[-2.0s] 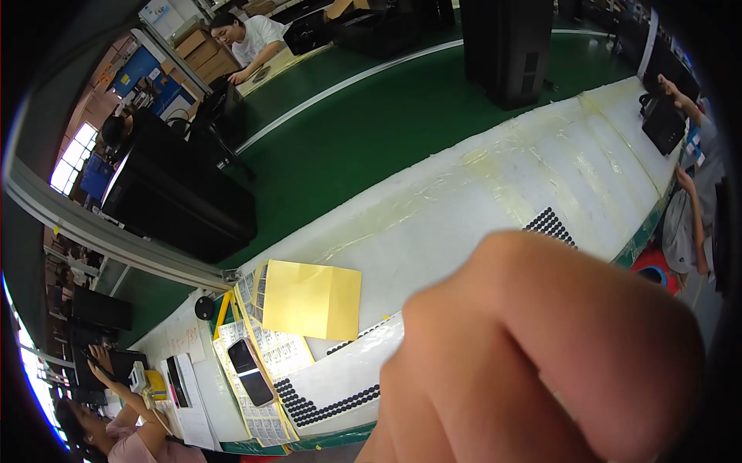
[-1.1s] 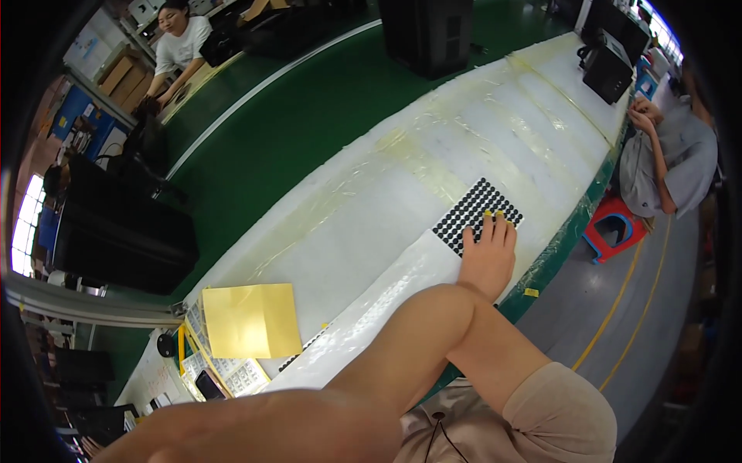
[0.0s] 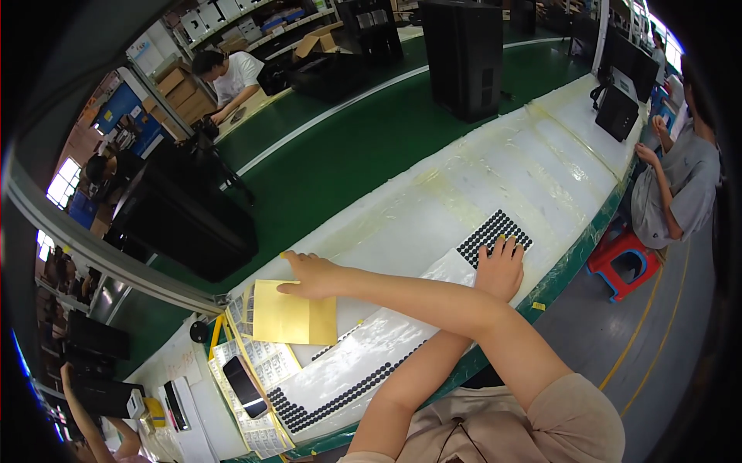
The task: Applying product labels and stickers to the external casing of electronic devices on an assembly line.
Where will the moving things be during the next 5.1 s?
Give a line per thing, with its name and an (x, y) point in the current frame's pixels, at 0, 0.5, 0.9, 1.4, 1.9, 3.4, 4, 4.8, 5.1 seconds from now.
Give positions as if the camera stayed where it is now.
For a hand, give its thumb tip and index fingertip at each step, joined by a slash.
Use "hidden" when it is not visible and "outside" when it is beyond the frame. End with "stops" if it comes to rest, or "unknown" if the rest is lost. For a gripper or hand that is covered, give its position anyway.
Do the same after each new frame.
yellow label backing sheet: (294, 314) (279, 280) (378, 234) (353, 242) (398, 253) (468, 286) (470, 283) (472, 290) (481, 292)
left hand: (519, 266)/(518, 249) (497, 305)/(505, 283) (318, 228)/(332, 206) (321, 239)/(307, 215) (375, 257)/(329, 221) (445, 299)/(452, 273) (445, 304)/(452, 294) (443, 304)/(451, 296) (439, 297)/(444, 287)
right hand: (282, 294)/(283, 258) (292, 257)/(292, 247) (419, 216)/(402, 183) (420, 275)/(408, 246) (443, 263)/(436, 261) (482, 279)/(482, 270) (503, 280)/(497, 277) (498, 283)/(496, 280) (525, 274)/(518, 273)

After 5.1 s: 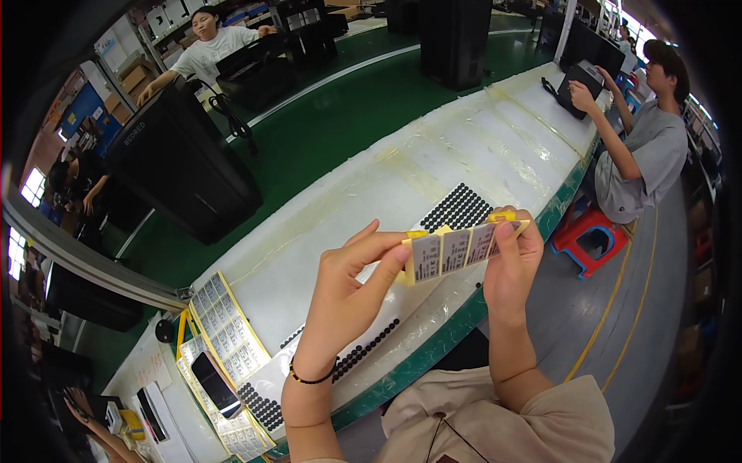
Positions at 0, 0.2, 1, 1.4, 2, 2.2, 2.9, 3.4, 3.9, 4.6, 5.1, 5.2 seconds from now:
yellow label backing sheet: (454, 251) (453, 252) (442, 267) (426, 256) (419, 250) (406, 250) (327, 231) (253, 295) (274, 284) stops
black dehumidifier: (185, 164) (185, 164) (185, 164) (185, 164) (185, 164) (185, 164) (185, 164) (185, 164) (226, 98) (262, 40) (291, 130) (306, 171)
silver product label: hidden hidden hidden (439, 251) (428, 248) (429, 250) (446, 249) (458, 222) (496, 209) (453, 136) (385, 111) (392, 125)
left hand: (412, 254)/(416, 245) (422, 263)/(421, 248) (429, 269)/(429, 252) (416, 259)/(422, 248) (413, 253)/(414, 245) (416, 256)/(418, 243) (306, 212)/(313, 219) (220, 253)/(213, 248) (165, 93)/(146, 133) (170, 119)/(151, 136) (170, 174)/(189, 142) (173, 187)/(199, 156)
right hand: (498, 228)/(490, 229) (504, 229)/(496, 228) (480, 248)/(475, 247) (456, 236)/(453, 224) (440, 237)/(442, 226) (439, 241)/(440, 231) (459, 243)/(465, 239) (470, 220)/(473, 211) (507, 211)/(511, 188) (472, 154)/(475, 136) (403, 98)/(391, 105) (406, 119)/(400, 121)

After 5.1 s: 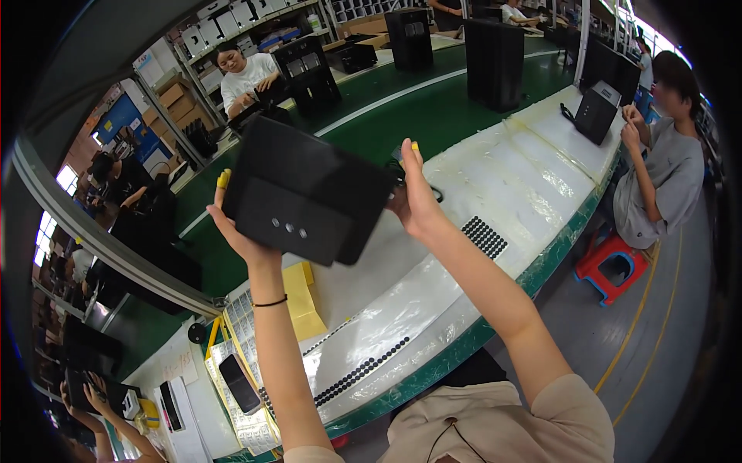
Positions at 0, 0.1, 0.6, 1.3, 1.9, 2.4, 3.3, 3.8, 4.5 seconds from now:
black dehumidifier: (307, 194) (321, 219) (331, 236) (325, 238) (319, 275) (334, 284) stops
silver product label: (397, 154) (403, 166) (408, 181) (415, 151) (430, 85) (357, 288) (367, 294) (368, 293) (378, 318)
left hand: (213, 204)/(229, 177) (215, 214)/(237, 188) (271, 241)/(287, 228) (346, 364)/(269, 308) (348, 409)/(257, 366) (374, 418)/(293, 400) (369, 452)/(312, 408) (375, 462)/(322, 407) (388, 444)/(331, 411)
right hand: (410, 144)/(405, 146) (412, 163)/(412, 161) (405, 215)/(425, 181) (374, 148)/(364, 116) (470, 86)/(450, 25) (347, 274)/(282, 200) (352, 278)/(283, 224) (357, 277)/(293, 233) (379, 273)/(334, 273)

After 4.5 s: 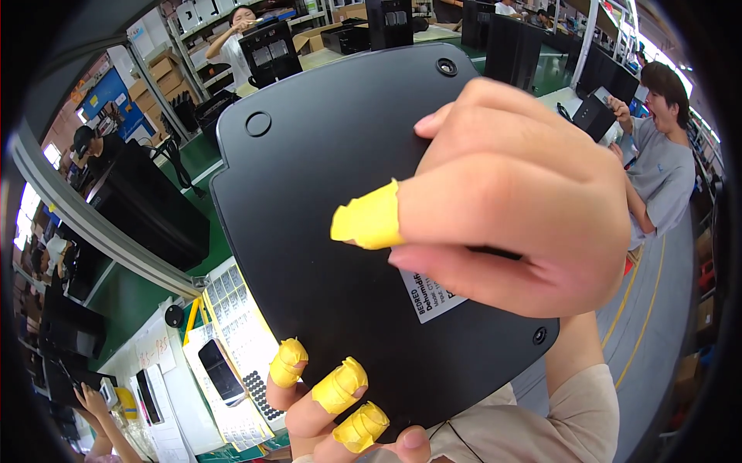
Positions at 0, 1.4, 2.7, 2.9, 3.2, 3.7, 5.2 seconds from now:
black dehumidifier: (377, 243) (343, 169) (343, 169) (343, 169) (343, 169) (337, 165) (341, 181)
silver product label: (429, 289) hidden (305, 77) stops
left hand: (433, 441)/(368, 409) (379, 308)/(384, 284) (408, 344)/(417, 327) (402, 338)/(409, 324) (382, 320)/(393, 300) (253, 192)/(213, 156) (195, 144)/(150, 97)
right hand: (434, 234)/(397, 226) (411, 332)/(402, 327) (397, 78)/(401, 65) (403, 80)/(409, 65) (408, 74)/(415, 66) (414, 82)/(416, 75) (510, 224)/(525, 207)

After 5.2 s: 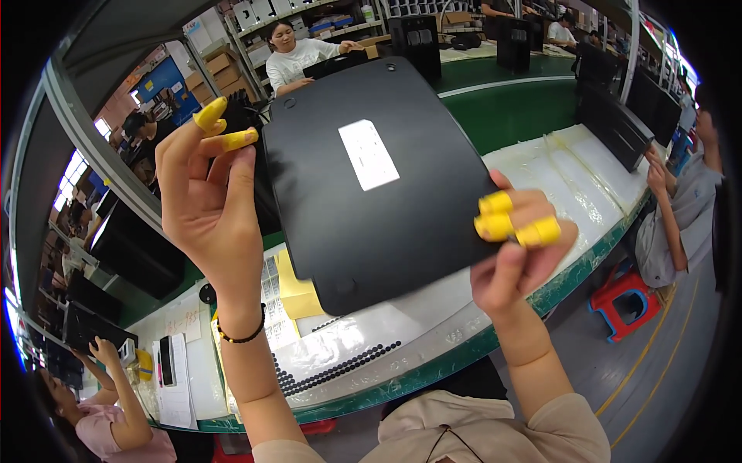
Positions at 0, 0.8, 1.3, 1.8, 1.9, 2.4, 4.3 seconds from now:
black dehumidifier: (373, 191) (390, 222) (393, 227) (401, 219) (404, 221) (413, 225) (339, 121)
small black round pad: (250, 144) (289, 116) hidden hidden hidden hidden (278, 60)
small black round pad: (514, 237) (535, 306) (538, 313) (470, 83) (438, 73) (420, 77) (354, 23)
left hand: (249, 149)/(213, 109) (276, 121)/(228, 61) (288, 118)/(254, 63) (299, 114)/(287, 68) (298, 116)/(281, 67) (300, 120)/(289, 68) (408, 204)/(423, 184)
right hand: (506, 244)/(525, 230) (510, 326)/(542, 294) (514, 330)/(544, 301) (488, 98)/(491, 87) (453, 83)/(458, 73) (440, 81)/(436, 73) (407, 133)/(410, 89)

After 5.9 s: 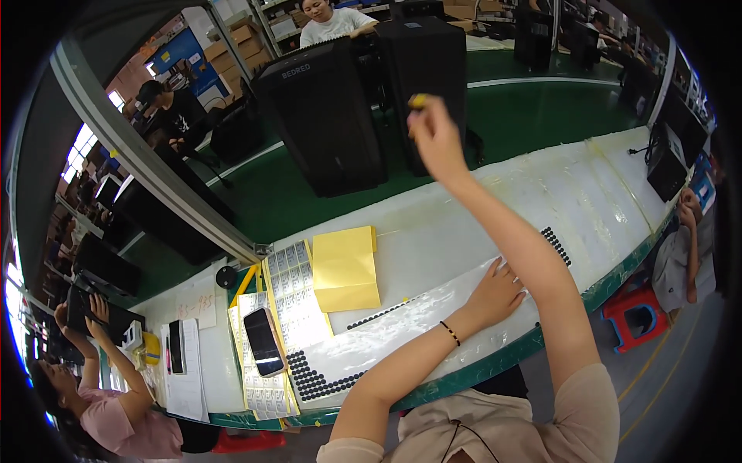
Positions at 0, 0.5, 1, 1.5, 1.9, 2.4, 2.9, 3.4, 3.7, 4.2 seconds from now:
yellow label backing sheet: (345, 269) (357, 262) (504, 210) (531, 263) (532, 284) (520, 294) (500, 265) (398, 242) (393, 242) (384, 245)
silver product label: hidden (374, 212) (499, 204) (503, 244) (505, 278) (498, 279) (508, 262) (504, 209) (498, 214) (525, 231)
long sheet of black dot stickers: (412, 324) (412, 324) (412, 324) (412, 324) (412, 324) (412, 324) (412, 324) (412, 324) (442, 313) (448, 319)
left hand: (523, 294)/(530, 274) (525, 303)/(534, 279) (518, 339)/(547, 313) (479, 274)/(484, 270) (482, 279)/(487, 275) (485, 272)/(483, 272) (446, 230)/(440, 233) (347, 209)/(348, 222) stops
right hand: (416, 117)/(423, 104) (375, 217)/(373, 214) (503, 224)/(518, 172) (520, 275)/(532, 255) (511, 270)/(516, 264) (507, 266)/(505, 261) (513, 265)/(522, 262) (508, 255)/(514, 226) (506, 261)/(506, 230) (526, 277)/(530, 244)

